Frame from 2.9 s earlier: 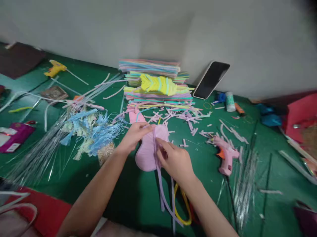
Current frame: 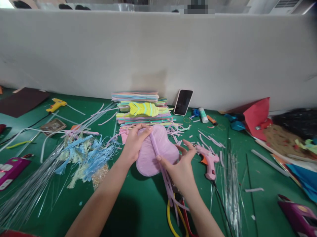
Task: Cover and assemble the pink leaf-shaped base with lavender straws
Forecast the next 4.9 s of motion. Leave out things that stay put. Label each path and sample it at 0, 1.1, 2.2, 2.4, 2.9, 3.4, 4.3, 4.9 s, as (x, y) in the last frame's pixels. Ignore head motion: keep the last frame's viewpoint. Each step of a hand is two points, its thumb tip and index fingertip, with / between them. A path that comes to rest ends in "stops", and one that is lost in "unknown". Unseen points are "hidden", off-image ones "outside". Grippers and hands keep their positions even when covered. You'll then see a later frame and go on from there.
pink leaf-shaped base: (156, 151) (154, 140) (144, 170) (143, 170) (142, 169) (143, 169) (146, 169) (147, 167)
long lavender straws: (165, 176) (165, 159) (177, 180) (176, 180) (172, 175) (172, 175) (179, 178) (178, 177)
left hand: (154, 129)/(149, 131) (146, 120)/(143, 123) (132, 156)/(129, 160) (128, 156)/(130, 156) (131, 157)/(134, 157) (131, 165)/(136, 159) (153, 191)/(143, 163) (151, 194)/(145, 166)
right hand: (159, 155)/(181, 142) (163, 148)/(166, 144) (148, 168)/(143, 165) (148, 168)/(142, 165) (147, 167)/(142, 164) (147, 167)/(142, 164) (152, 168)/(149, 166) (151, 167)/(150, 167)

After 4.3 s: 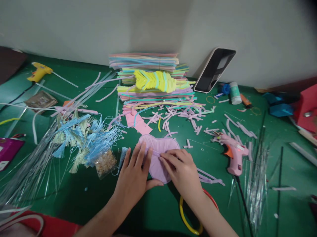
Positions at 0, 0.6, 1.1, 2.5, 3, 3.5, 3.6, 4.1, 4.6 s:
pink leaf-shaped base: (156, 158) (157, 156) (156, 157) (160, 157) (162, 157) (162, 157) (162, 157) (160, 158) (164, 161)
long lavender straws: (199, 174) (197, 173) (196, 172) (174, 162) (177, 163) (179, 164) (178, 166) (185, 172) (183, 190)
left hand: (164, 183)/(152, 150) (162, 186)/(155, 154) (163, 186)/(153, 154) (165, 191)/(159, 153) (165, 188)/(159, 153) (164, 173)/(158, 153) (162, 172)/(159, 153) (160, 173)/(160, 156) (159, 175)/(167, 159)
right hand: (163, 158)/(160, 156) (162, 157)/(161, 156) (162, 155)/(160, 155) (173, 161)/(171, 157) (174, 162)/(172, 158) (178, 162)/(176, 157) (180, 159)/(182, 148) (165, 163)/(163, 139) (165, 171)/(160, 153)

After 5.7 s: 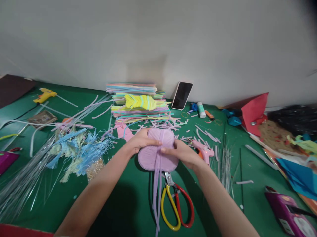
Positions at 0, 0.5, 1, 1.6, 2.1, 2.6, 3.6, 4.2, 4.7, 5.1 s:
pink leaf-shaped base: (158, 151) (158, 154) (164, 145) (163, 144) (160, 136) (158, 136) (157, 135) (150, 143) (141, 163) (141, 164)
long lavender straws: (157, 176) (157, 180) (161, 169) (161, 169) (164, 163) (167, 168) (167, 141) (167, 149) (154, 164) (154, 164)
left hand: (164, 146)/(161, 136) (165, 149)/(164, 137) (167, 149)/(163, 143) (166, 148)/(163, 141) (165, 141)/(162, 136) (165, 133)/(163, 131) (160, 128)/(156, 128) (151, 139)/(152, 136) (126, 159)/(130, 154) (128, 156)/(130, 156)
right hand: (161, 150)/(158, 141) (160, 143)/(159, 140) (163, 133)/(166, 132) (163, 130)/(165, 130) (167, 144)/(165, 142) (164, 144)/(162, 141) (168, 140)/(166, 139) (160, 146)/(158, 144) (150, 163)/(148, 162) (151, 163)/(148, 163)

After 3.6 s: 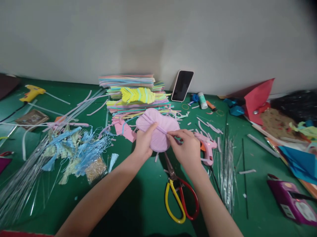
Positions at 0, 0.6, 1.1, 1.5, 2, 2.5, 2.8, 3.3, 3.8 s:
pink leaf-shaped base: (158, 130) (151, 140) (143, 160) (143, 160) (139, 161) (140, 161) (141, 160) (144, 161) (147, 161)
long lavender straws: (168, 136) (169, 145) (156, 161) (156, 160) (163, 161) (170, 162) (174, 162) (154, 160) (157, 161)
left hand: (160, 122)/(156, 123) (152, 135)/(152, 132) (126, 157)/(130, 151) (128, 154)/(130, 154) (123, 152)/(125, 152) (127, 153)/(127, 155) (127, 152)/(128, 156) (148, 182)/(141, 157) (150, 186)/(146, 157)
right hand: (170, 135)/(167, 134) (162, 142)/(159, 140) (152, 159)/(149, 158) (152, 159)/(149, 159) (136, 155)/(133, 157) (143, 156)/(140, 158) (148, 159)/(143, 161) (152, 160)/(148, 159) (156, 162)/(152, 160)

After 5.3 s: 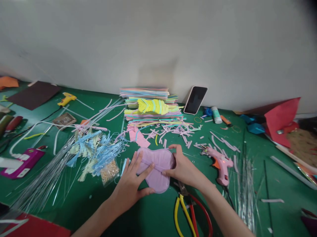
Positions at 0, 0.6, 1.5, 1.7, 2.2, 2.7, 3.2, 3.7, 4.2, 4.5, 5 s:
pink leaf-shaped base: (157, 169) (165, 166) (169, 156) (167, 158) (165, 162) (162, 157) (162, 160) (174, 153) (179, 152) (172, 154) (170, 156)
long lavender straws: (163, 170) (177, 183) (181, 186) (182, 183) (177, 197) (175, 190) (167, 192) (163, 179) (139, 181) (165, 177) (186, 179)
left hand: (152, 188)/(154, 165) (156, 150)/(152, 141) (157, 137)/(165, 139) (157, 139)/(160, 139) (165, 143)/(165, 143) (159, 139)/(159, 141) (161, 140)/(160, 142) (150, 134)/(152, 141) (145, 135)/(141, 142) (171, 135)/(165, 138) (171, 137)/(166, 138)
right hand: (166, 172)/(169, 151) (170, 178)/(168, 164) (187, 176)/(173, 163) (173, 181)/(179, 158) (176, 168)/(182, 151) (171, 173)/(178, 155) (176, 163)/(174, 155) (187, 159)/(185, 155) (192, 157)/(189, 153) (184, 158)/(181, 155) (182, 159)/(180, 156)

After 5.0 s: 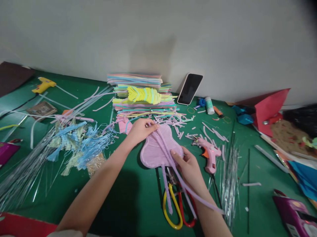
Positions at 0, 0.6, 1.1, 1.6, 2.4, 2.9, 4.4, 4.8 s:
pink leaf-shaped base: (160, 147) (158, 150) (154, 152) (155, 156) (147, 160) (146, 159) (143, 157) (145, 151)
long lavender straws: (175, 170) (168, 171) (166, 167) (172, 165) (158, 170) (163, 179) (164, 195) (156, 166)
left hand: (162, 128)/(156, 129) (153, 131)/(153, 126) (147, 139)/(147, 131) (153, 138)/(154, 134) (145, 140)/(145, 140) (146, 143)/(146, 136) (144, 138)/(143, 136) (141, 135)/(138, 133)
right hand: (172, 151)/(170, 147) (170, 151)/(174, 139) (161, 150)/(156, 150) (169, 153)/(165, 147) (154, 161)/(149, 155) (150, 150)/(149, 144) (147, 148)/(143, 142) (153, 161)/(147, 156)

